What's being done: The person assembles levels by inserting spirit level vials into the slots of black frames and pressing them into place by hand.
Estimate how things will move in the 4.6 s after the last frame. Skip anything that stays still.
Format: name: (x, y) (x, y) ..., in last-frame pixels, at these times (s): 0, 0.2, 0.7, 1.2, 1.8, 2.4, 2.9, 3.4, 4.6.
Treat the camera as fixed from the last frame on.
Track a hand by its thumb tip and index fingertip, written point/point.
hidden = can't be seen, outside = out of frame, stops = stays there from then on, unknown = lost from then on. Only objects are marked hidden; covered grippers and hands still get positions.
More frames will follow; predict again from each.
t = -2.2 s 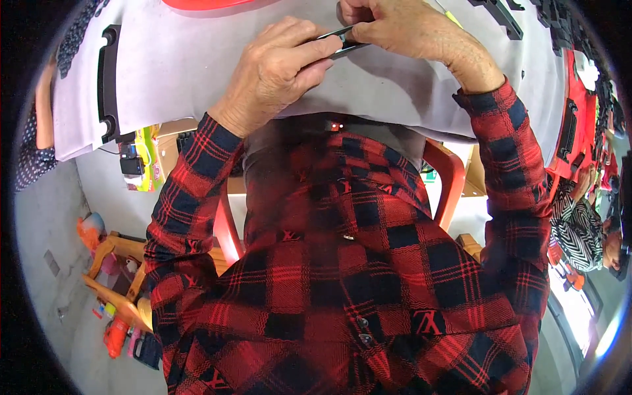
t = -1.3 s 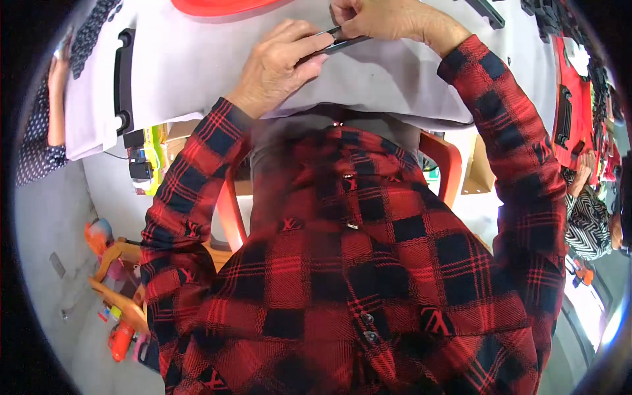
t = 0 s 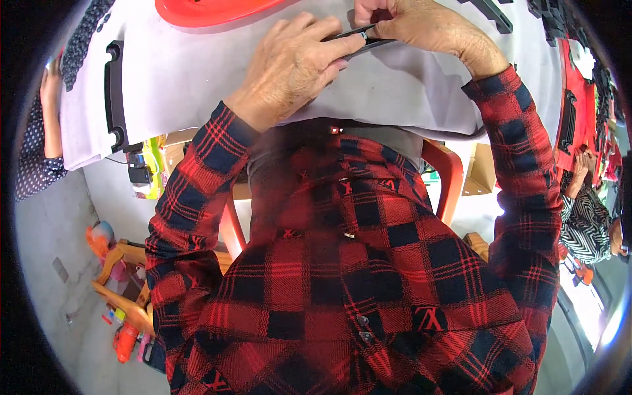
left hand: (338, 63)/(358, 38) (338, 64)/(360, 40) (337, 66)/(360, 42) (336, 67)/(359, 43) (331, 69)/(358, 47) (331, 69)/(360, 47) (334, 70)/(362, 47) (327, 73)/(359, 51) (333, 68)/(361, 44)

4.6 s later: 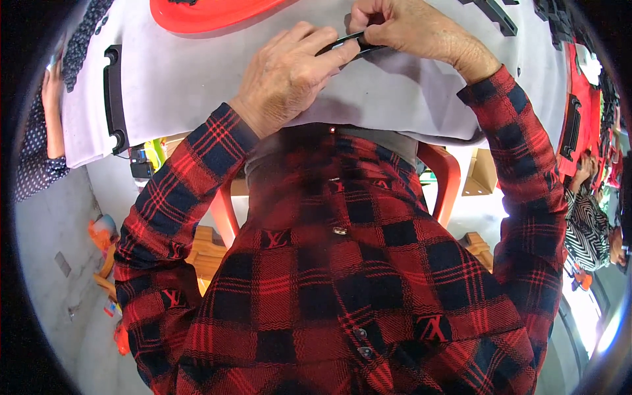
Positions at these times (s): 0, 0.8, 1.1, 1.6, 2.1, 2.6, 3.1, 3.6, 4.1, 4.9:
black level frame: (353, 43) (356, 45) (362, 42) (332, 50) (205, 78) (127, 77) (122, 70) (113, 77) (109, 93) (109, 93)
left hand: (329, 70)/(356, 46) (328, 68)/(353, 46) (328, 63)/(350, 41) (312, 71)/(302, 29) (207, 111)/(185, 95) (140, 95)/(121, 100) (132, 93)/(112, 104) (125, 93)/(99, 103) (320, 76)/(302, 41) (273, 69)/(320, 69)
right hand: (363, 37)/(367, 37) (365, 37)/(367, 37) (384, 40)/(370, 24) (383, 51)/(367, 25) (366, 36)/(365, 16) (354, 44)/(356, 37) (353, 46)/(353, 43) (347, 47)/(346, 43) (376, 31)/(335, 28) (243, 117)/(256, 84)

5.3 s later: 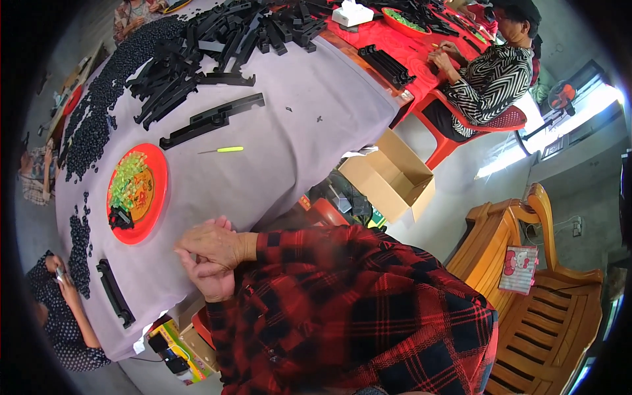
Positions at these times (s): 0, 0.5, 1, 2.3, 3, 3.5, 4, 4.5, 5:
left hand: (172, 248)/(205, 220) (166, 244)/(186, 223) (189, 241)/(187, 231) (194, 236)/(195, 231) stops
right hand: (192, 276)/(184, 254) (195, 235)/(199, 225) (199, 235)/(205, 231) (205, 234)/(209, 228) stops

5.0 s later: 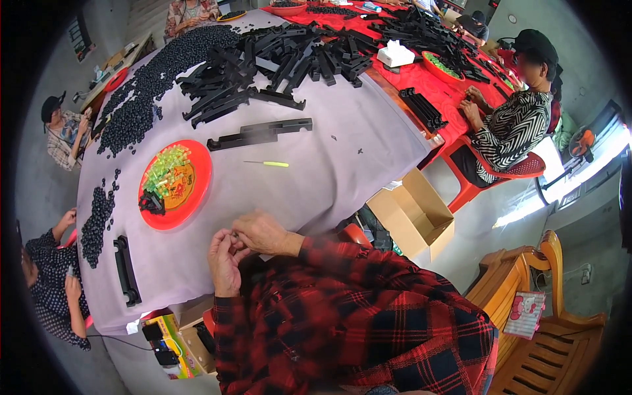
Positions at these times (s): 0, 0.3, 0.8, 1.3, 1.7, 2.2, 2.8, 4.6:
black level frame: (243, 139) (243, 139) (243, 139) (243, 139) (243, 139) (243, 139) (243, 139) (254, 214)
right hand: (238, 235)/(237, 231) (239, 233)/(238, 230) (543, 234)/(540, 161) (600, 254)/(624, 206) (554, 160)/(562, 117) (433, 112)/(444, 77) (243, 134)/(240, 118) (228, 178)/(222, 167)

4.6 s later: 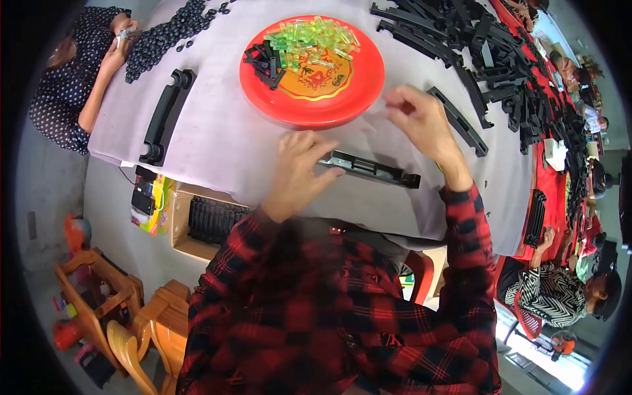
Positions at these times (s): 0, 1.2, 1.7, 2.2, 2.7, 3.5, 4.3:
left hand: (334, 170)/(331, 145) (344, 186)/(343, 165) (349, 188)/(346, 167) (348, 189)/(349, 168) (347, 186)/(346, 166) (345, 184)/(343, 165) (348, 183)/(359, 173)
right hand: (384, 122)/(385, 103) (387, 178)/(385, 169) (380, 171)/(385, 166) (377, 169)/(383, 169) (360, 184)/(377, 160) (369, 189)/(374, 162) (364, 191)/(365, 171)

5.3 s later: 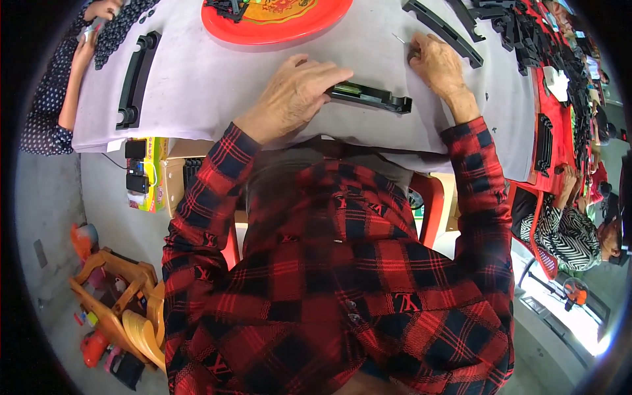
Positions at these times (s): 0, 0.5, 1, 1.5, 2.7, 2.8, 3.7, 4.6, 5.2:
yellow-handled awl: (415, 49) (410, 76) (370, 87) (349, 86) (358, 82) (376, 83) (369, 90) hidden hidden
left hand: (326, 98)/(347, 73) (335, 104)/(338, 75) (345, 105)/(342, 74) (344, 107)/(346, 78) (347, 102)/(347, 78) (348, 103)/(350, 77) (348, 103)/(350, 76) (339, 108)/(331, 60) (337, 104)/(333, 73)
right hand: (415, 55)/(413, 45) (421, 51)/(412, 54) (430, 28)/(401, 49) (410, 39)/(376, 63) (430, 40)/(401, 70) (459, 47)/(422, 74) (445, 58)/(406, 85) (415, 29)/(420, 27) (292, 2)/outside

